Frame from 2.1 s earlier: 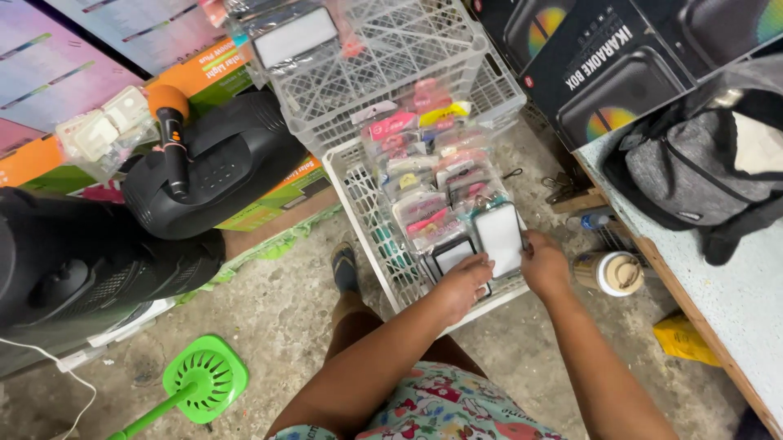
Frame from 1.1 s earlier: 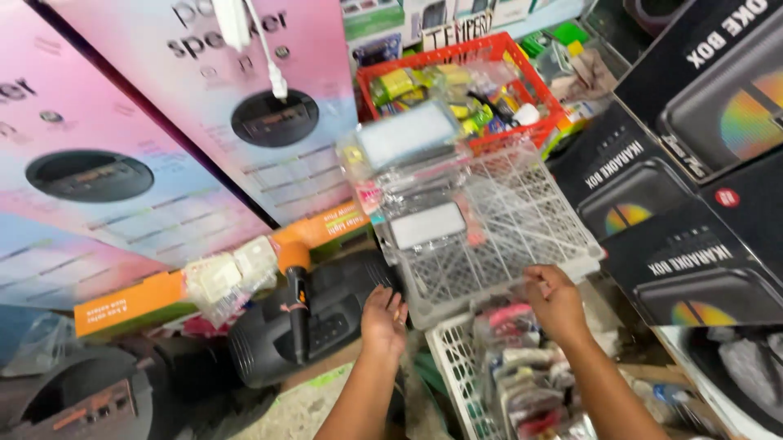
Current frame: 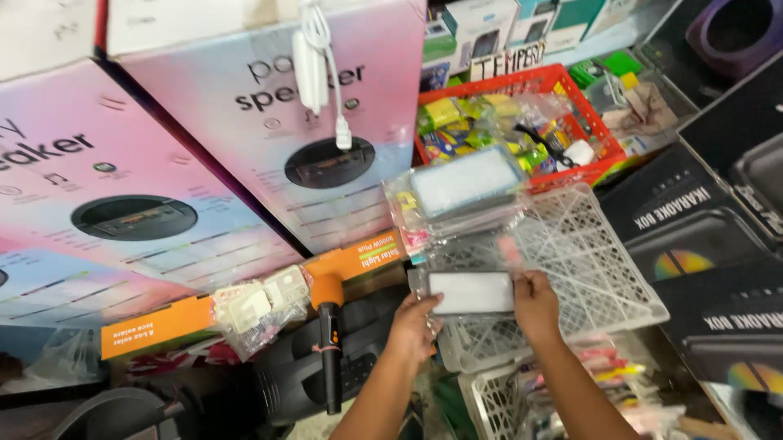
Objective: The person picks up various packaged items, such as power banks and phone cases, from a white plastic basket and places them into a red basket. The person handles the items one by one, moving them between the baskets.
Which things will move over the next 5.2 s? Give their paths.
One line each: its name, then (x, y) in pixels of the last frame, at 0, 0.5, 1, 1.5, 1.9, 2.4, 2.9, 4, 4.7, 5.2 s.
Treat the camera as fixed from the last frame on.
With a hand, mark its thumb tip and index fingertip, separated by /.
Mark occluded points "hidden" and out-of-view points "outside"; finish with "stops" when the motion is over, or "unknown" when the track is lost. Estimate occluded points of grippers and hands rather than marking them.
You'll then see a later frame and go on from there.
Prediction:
black-edged phone case with clear sleeve: (470, 292) (489, 356) outside outside outside outside outside outside outside outside
left hand: (439, 298)/(432, 295) (450, 338)/(460, 332) (494, 405)/(497, 393) (474, 416)/(499, 399) (444, 425)/(457, 393) outside outside outside outside (447, 339)/(446, 315)
right hand: (519, 277)/(517, 278) (550, 365)/(557, 349) outside outside outside outside outside outside outside (657, 373)/(659, 365)

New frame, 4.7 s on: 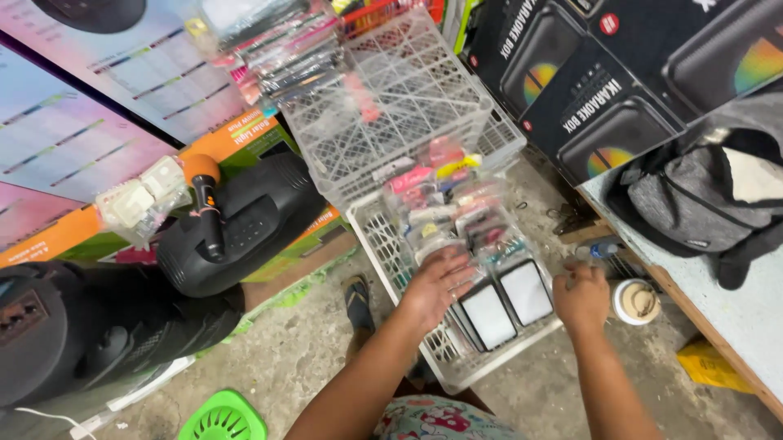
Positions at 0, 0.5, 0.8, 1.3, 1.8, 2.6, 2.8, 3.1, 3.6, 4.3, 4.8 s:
light blue phone case with clear sleeve: (245, 7) (245, 7) (245, 7) (248, 7) (238, 6) (244, 35) (257, 61) (303, 115) (362, 207) (418, 272) (446, 291)
left hand: (446, 259)/(453, 248) (293, 175)/(298, 160) (245, 128)/(245, 112) (237, 95)/(239, 83) (248, 97)/(253, 92) (221, 106)/(226, 93) (232, 132)/(237, 116) (278, 165)/(280, 161) (348, 222)/(358, 215) (398, 273)/(401, 268) (391, 278)/(416, 271)
right hand: (561, 275)/(566, 264) (474, 159)/(477, 153) (392, 81)/(396, 72) (330, 29)/outside (331, 11)/(334, 8) (355, 53)/(350, 53) (370, 81)/(361, 78) (402, 136)/(389, 131) (453, 227)/(456, 217) (480, 289)/(476, 282) (497, 307)/(498, 301)

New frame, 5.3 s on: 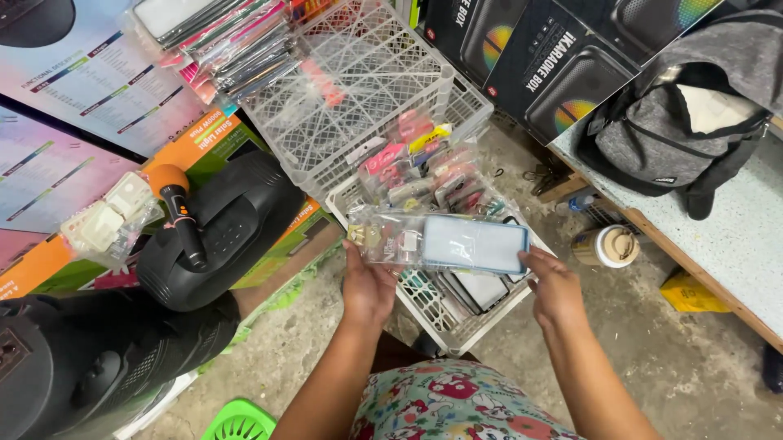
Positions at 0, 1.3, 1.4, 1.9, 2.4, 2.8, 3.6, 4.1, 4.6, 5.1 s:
light blue phone case with clear sleeve: (476, 244) (447, 257) (449, 258) (480, 263) (473, 266) (476, 262) (482, 257) stops
left hand: (346, 242)/(370, 223) (428, 249)/(431, 236) (431, 252)/(431, 239) (479, 261)/(476, 249) (465, 269)/(446, 260) (460, 273)/(440, 260) (418, 254)/(417, 246) (315, 195)/(319, 188) (199, 143)/(206, 136) (162, 88)/(165, 89)
right hand: (525, 256)/(524, 251) (493, 275)/(490, 268) (492, 280)/(492, 276) (504, 283)/(508, 251) (493, 283)/(501, 267) (495, 277)/(504, 263) (508, 244)/(519, 232) (451, 162)/(454, 149) (332, 74)/(333, 55) (252, 31)/outside

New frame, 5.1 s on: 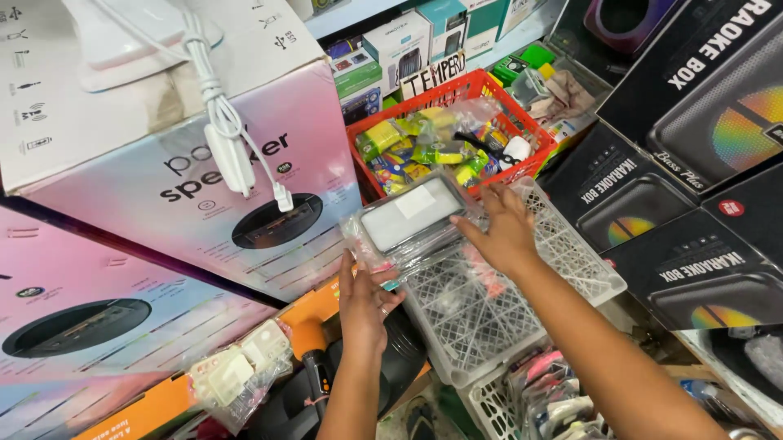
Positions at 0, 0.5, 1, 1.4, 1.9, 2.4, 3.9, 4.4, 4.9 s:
black phone case with white label and clear sleeve: (411, 213) (416, 216) (427, 236) (493, 309) (569, 396) (594, 422) outside (627, 410) (623, 413)
left hand: (363, 267)/(349, 252) (369, 268)/(362, 257) (376, 279)/(366, 270) (450, 327)/(450, 300) (524, 368)/(523, 358) (538, 381)/(540, 387) (555, 297)/(559, 299) (618, 376)/(615, 383) (608, 397)/(595, 372)
right hand: (455, 223)/(482, 187) (476, 204)/(471, 195) (476, 239)/(483, 221) (536, 336)/(552, 319) outside outside outside (603, 439)/outside (610, 432)/(637, 439)

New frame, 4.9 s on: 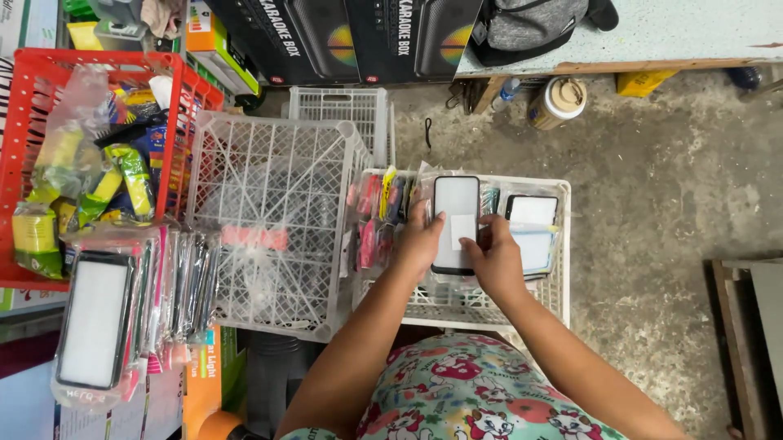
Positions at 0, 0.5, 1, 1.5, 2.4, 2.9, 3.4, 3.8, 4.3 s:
black phone case with white label and clear sleeve: (455, 224) (446, 221) (438, 224) (429, 254) stops
black rugged phone case with clear sleeve: (94, 320) (94, 320) (94, 320) (94, 320) (94, 320) (96, 343) (95, 354) (175, 342) (274, 303)
left hand: (444, 215)/(426, 200) (434, 235)/(428, 202) (415, 239)/(406, 210) (288, 279)/(275, 259) (132, 419)/(152, 403) (106, 434)/outside outside (141, 392)/(142, 357) (245, 333)/(255, 300)
right hand: (464, 241)/(482, 223) (458, 246)/(460, 226) (442, 243)/(454, 216) (375, 236)/(376, 213) (118, 285)/(107, 254) (114, 248)/(125, 242) (129, 269)/(120, 244) (235, 277)/(226, 251) (355, 259)/(343, 255)

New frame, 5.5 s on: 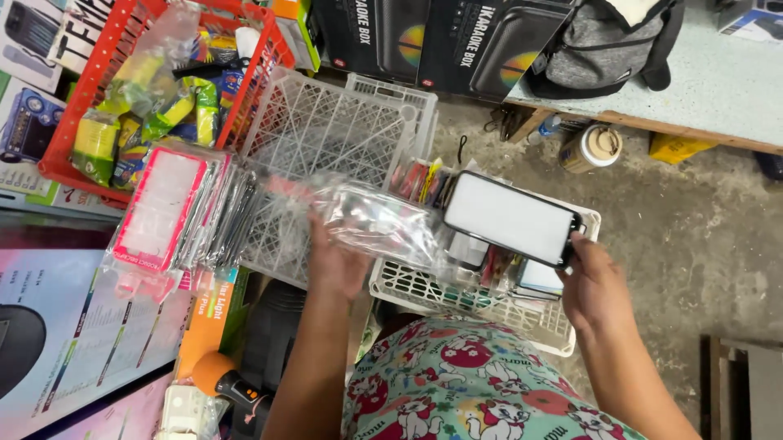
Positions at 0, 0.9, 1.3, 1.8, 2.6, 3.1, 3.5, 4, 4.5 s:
black rugged phone case with clear sleeve: (513, 219) (458, 241) (490, 231) (478, 216) (476, 231) stops
left hand: (307, 213)/(354, 201) (442, 219)/(440, 200) (480, 218)/(477, 218) (451, 252)/(445, 244) (416, 249)/(409, 245) (267, 283)/(275, 283) (151, 344)/(189, 331) (159, 296)/(174, 307) (157, 307)/(158, 319)
right hand: (581, 239)/(570, 240) (531, 257)/(543, 245) (504, 198)/(499, 175) (499, 197)/(518, 183) (484, 187)/(502, 150) (397, 157)/(399, 131) (248, 149)/(244, 128) (196, 161)/(198, 147) (199, 129)/(201, 135)

